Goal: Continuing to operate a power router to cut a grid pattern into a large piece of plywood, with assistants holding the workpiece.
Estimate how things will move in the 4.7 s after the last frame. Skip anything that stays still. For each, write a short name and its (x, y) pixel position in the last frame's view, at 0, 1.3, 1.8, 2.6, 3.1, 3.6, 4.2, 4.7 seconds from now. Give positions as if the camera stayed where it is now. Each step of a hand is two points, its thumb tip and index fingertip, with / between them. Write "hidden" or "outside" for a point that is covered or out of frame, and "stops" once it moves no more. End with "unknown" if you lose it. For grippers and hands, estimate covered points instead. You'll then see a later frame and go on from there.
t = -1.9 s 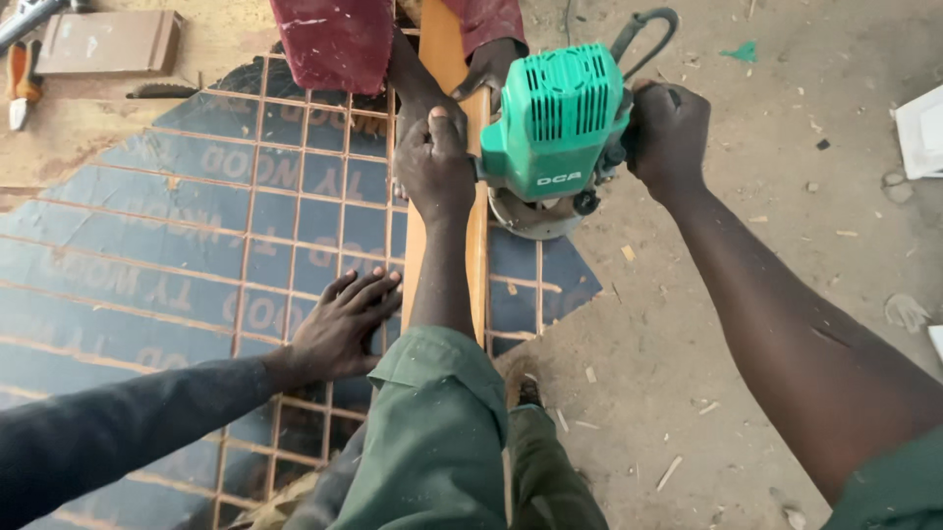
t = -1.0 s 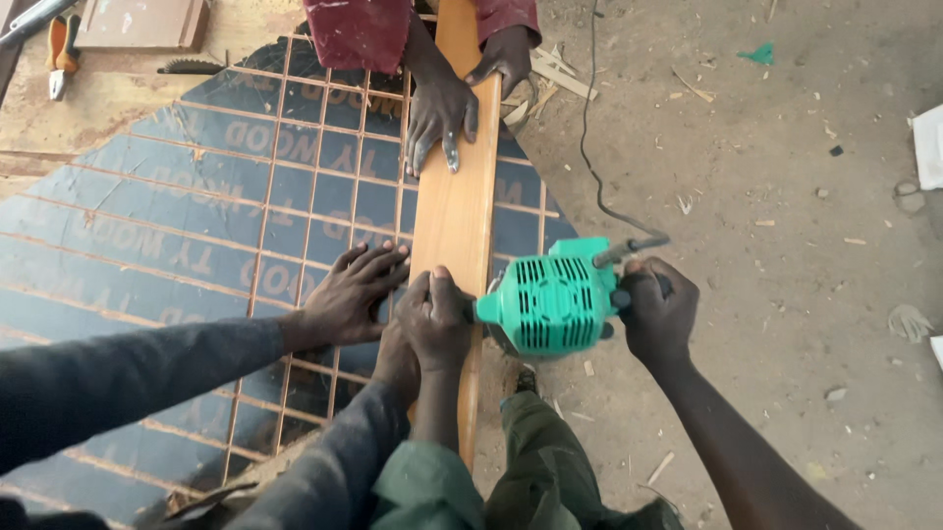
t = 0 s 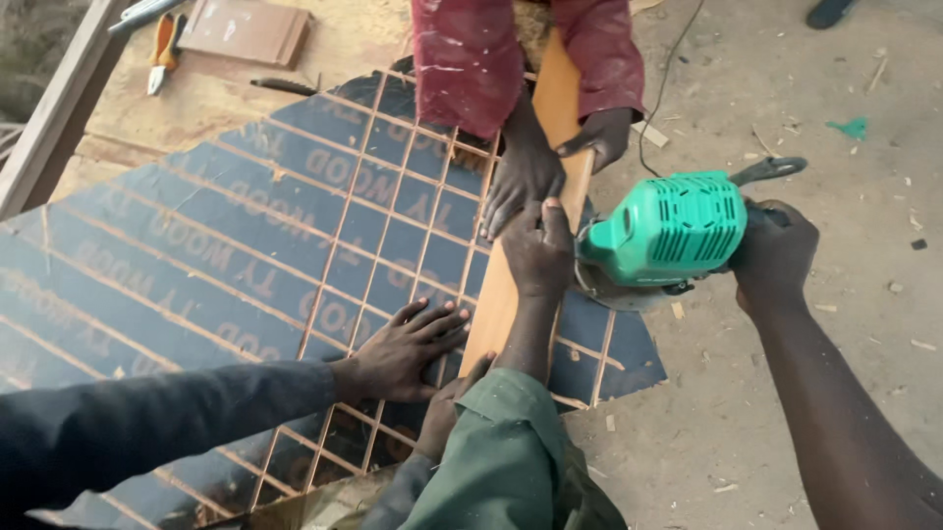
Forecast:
green power router: (663, 238) hidden hidden (616, 293) (587, 298) (463, 332) (277, 384) (260, 393)
long light wooden plank: (513, 265) (506, 308) (425, 291) (375, 316) (244, 309) (124, 351) (159, 325) (207, 329)
dark grooved plywood sheet: (243, 272) (243, 272) (219, 336) (250, 328) (195, 357) (147, 370) (167, 338) (167, 340)
left hand: (545, 203)/(553, 225) (558, 407)/(504, 373) (386, 452)/(367, 440) outside (251, 500)/(264, 522) outside (129, 449)/(82, 428) (165, 464)/(124, 437)

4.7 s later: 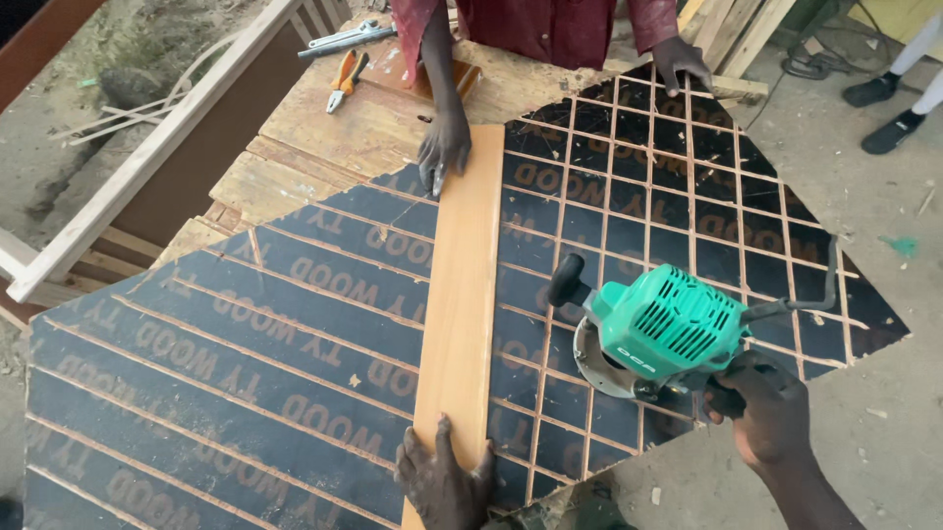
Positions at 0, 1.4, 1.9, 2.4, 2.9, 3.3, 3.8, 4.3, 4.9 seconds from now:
green power router: (660, 333) (674, 338) (661, 344) (675, 348) (677, 351) (647, 358) (515, 391) (487, 401) (481, 391)
long light wooden plank: (458, 324) hidden hidden hidden (453, 323) (453, 308) (445, 281) stops
dark grooved plywood sheet: (442, 331) hidden hidden hidden (429, 295) stops
right hand: (723, 369)/(728, 385) (737, 370)/(749, 381) (723, 368)/(728, 380) (732, 375)/(736, 380) (744, 381)/(754, 392) (711, 401)/(719, 404) (573, 420)/(577, 420) (559, 371)/(580, 401) (547, 370)/(573, 402)

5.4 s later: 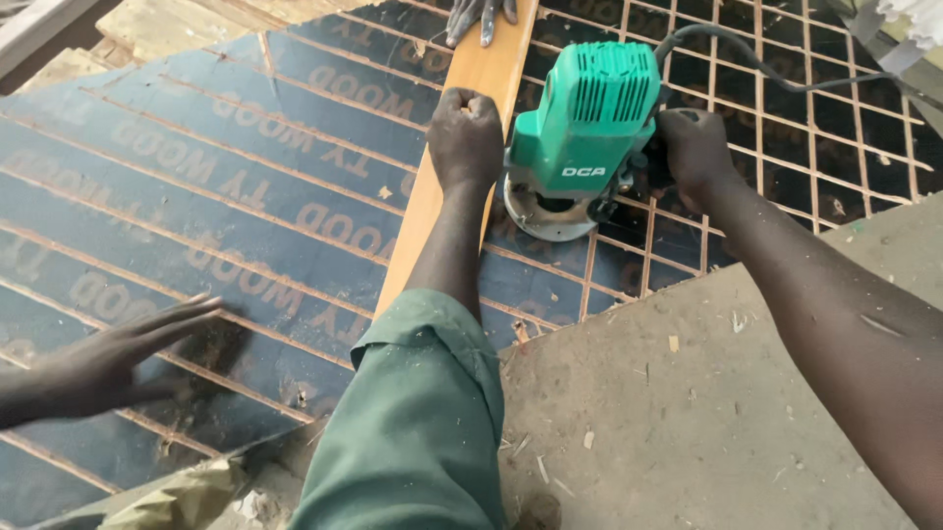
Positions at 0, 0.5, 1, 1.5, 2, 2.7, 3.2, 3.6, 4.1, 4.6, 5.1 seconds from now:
green power router: (581, 135) (576, 136) (578, 135) (585, 148) (596, 107) outside outside outside outside outside outside
left hand: (472, 108)/(484, 114) (470, 102)/(479, 107) (472, 95)/(481, 102) (492, 90)/(500, 113) (493, 59)/(503, 90) outside outside outside outside outside outside
right hand: (655, 123)/(667, 152) (656, 130)/(671, 155) (665, 128)/(670, 154) (659, 130)/(659, 151) (682, 76)/(676, 106) outside outside outside stops

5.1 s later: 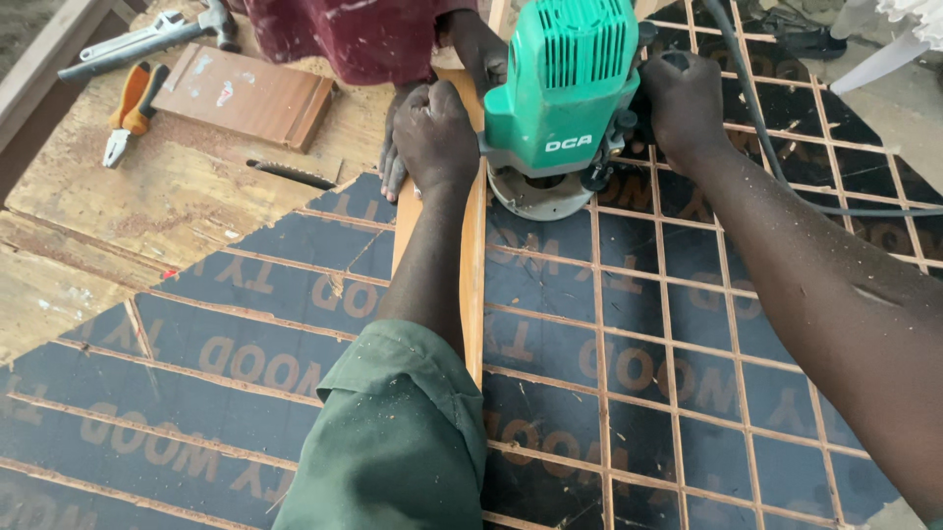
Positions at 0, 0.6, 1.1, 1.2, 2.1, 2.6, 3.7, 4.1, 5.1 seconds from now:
green power router: (560, 103) (564, 140) (557, 370) (560, 456) outside outside outside outside outside
left hand: (437, 95)/(440, 127) (431, 110)/(446, 146) (451, 322)/(431, 295) (450, 373)/(445, 376) outside outside outside outside outside
right hand: (641, 61)/(663, 96) (658, 105)/(665, 155) (693, 377)/(677, 359) (704, 462)/(677, 442) outside outside outside outside outside

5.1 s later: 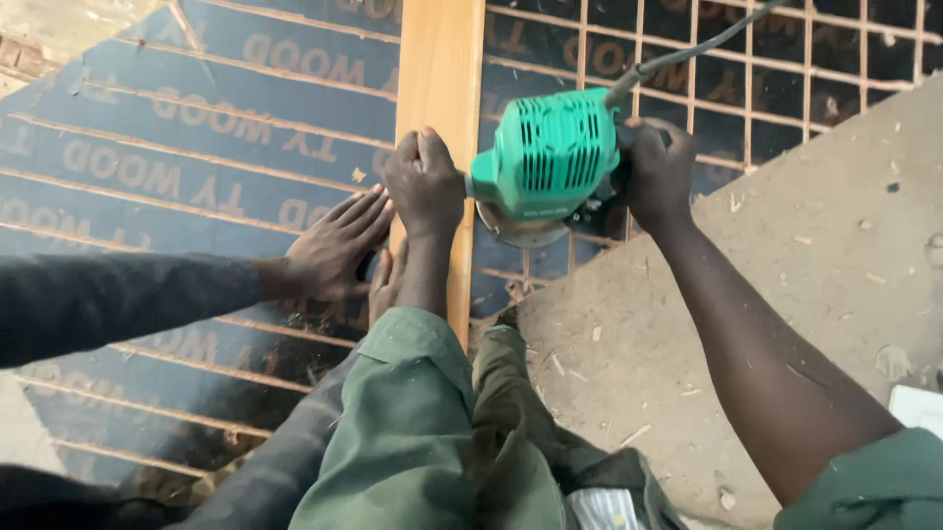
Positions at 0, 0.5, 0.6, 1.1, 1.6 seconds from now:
green power router: (545, 165) (537, 307) (533, 311) (543, 145) (549, 0)
left hand: (388, 295)/(393, 212) (386, 312)/(392, 222) (385, 317)/(392, 224) (403, 180)/(418, 177) outside
right hand: (639, 137)/(622, 146) (626, 279)/(619, 304) (628, 277)/(620, 306) (632, 99)/(620, 118) outside

